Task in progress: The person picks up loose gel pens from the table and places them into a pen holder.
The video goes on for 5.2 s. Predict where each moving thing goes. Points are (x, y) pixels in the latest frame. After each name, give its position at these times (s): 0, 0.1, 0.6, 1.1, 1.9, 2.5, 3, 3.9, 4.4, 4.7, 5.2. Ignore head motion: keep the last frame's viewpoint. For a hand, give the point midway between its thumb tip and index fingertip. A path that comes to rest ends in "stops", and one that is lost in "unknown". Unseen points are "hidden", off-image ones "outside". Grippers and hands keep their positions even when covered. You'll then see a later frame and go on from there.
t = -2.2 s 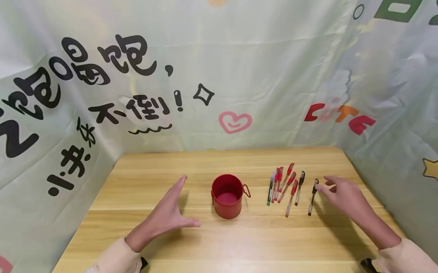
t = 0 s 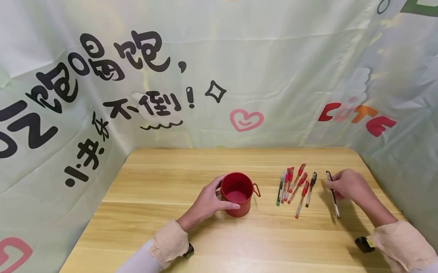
black-capped gel pen: (333, 195) (331, 192) (319, 182) (295, 168) (249, 164) (230, 182) (226, 192) (227, 192) stops
right hand: (333, 188) (331, 185) (320, 171) (300, 158) (252, 157) (230, 178) (228, 188) (232, 190) (253, 176) (279, 173) (305, 173)

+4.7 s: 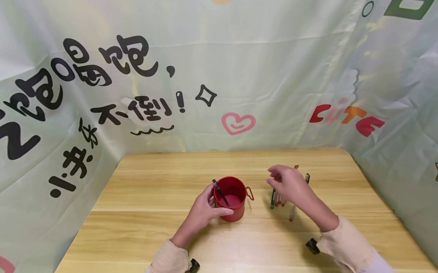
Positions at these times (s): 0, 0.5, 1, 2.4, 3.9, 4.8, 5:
black-capped gel pen: (307, 180) (307, 180) (304, 192) (315, 197) (281, 174) (248, 169) (238, 173)
right hand: (272, 176) (298, 175) (313, 174) (312, 190) (282, 162) (247, 163) (237, 168)

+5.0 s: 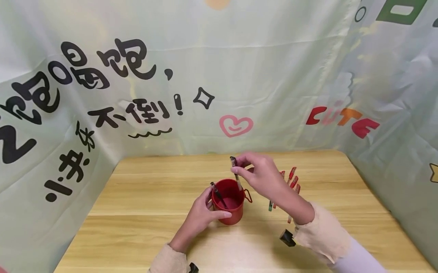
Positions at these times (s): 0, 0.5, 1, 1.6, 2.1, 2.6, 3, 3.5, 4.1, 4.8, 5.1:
black-capped gel pen: (237, 174) (228, 184) (224, 187) (222, 192) (223, 194) stops
right hand: (236, 170) (225, 179) (222, 183) (221, 188) (222, 190) (222, 188) (224, 188) (233, 183) (261, 171) (291, 175) (296, 182)

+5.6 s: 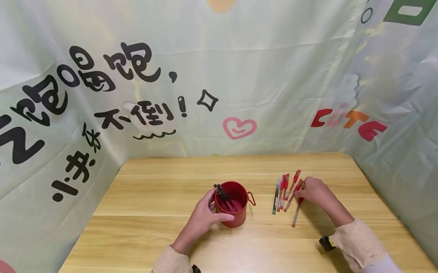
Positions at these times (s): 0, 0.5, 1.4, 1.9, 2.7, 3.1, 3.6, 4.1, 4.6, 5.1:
red-capped gel pen: (298, 207) (303, 210) (312, 210) (310, 206) (285, 187) (269, 181) (256, 175) (243, 175) (229, 178) (227, 186)
right hand: (304, 197) (307, 200) (310, 197) (307, 190) (284, 169) (272, 166) (260, 162) (247, 162) (230, 169) (224, 178)

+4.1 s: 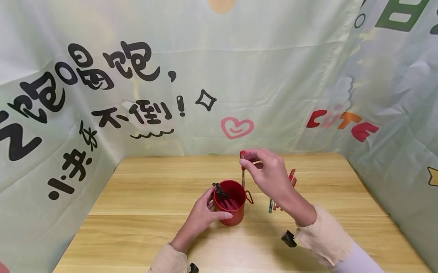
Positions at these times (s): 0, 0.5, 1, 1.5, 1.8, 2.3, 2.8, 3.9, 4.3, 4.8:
red-capped gel pen: (243, 171) (228, 175) (226, 184) (226, 189) (226, 190) (227, 192) stops
right hand: (245, 160) (228, 167) (222, 177) (222, 182) (223, 183) (223, 186) (224, 186) (242, 172) (266, 168) (286, 173)

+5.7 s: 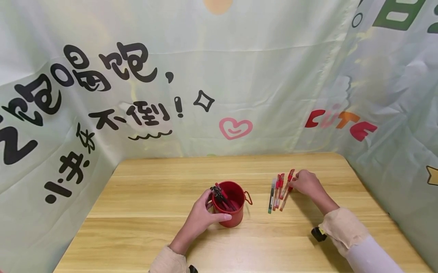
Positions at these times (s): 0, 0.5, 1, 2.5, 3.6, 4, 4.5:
red-capped gel pen: (287, 194) (290, 196) (298, 195) (257, 164) (232, 172) (227, 177) (225, 184)
right hand: (297, 185) (298, 187) (300, 185) (257, 153) (231, 165) (226, 171) (224, 178)

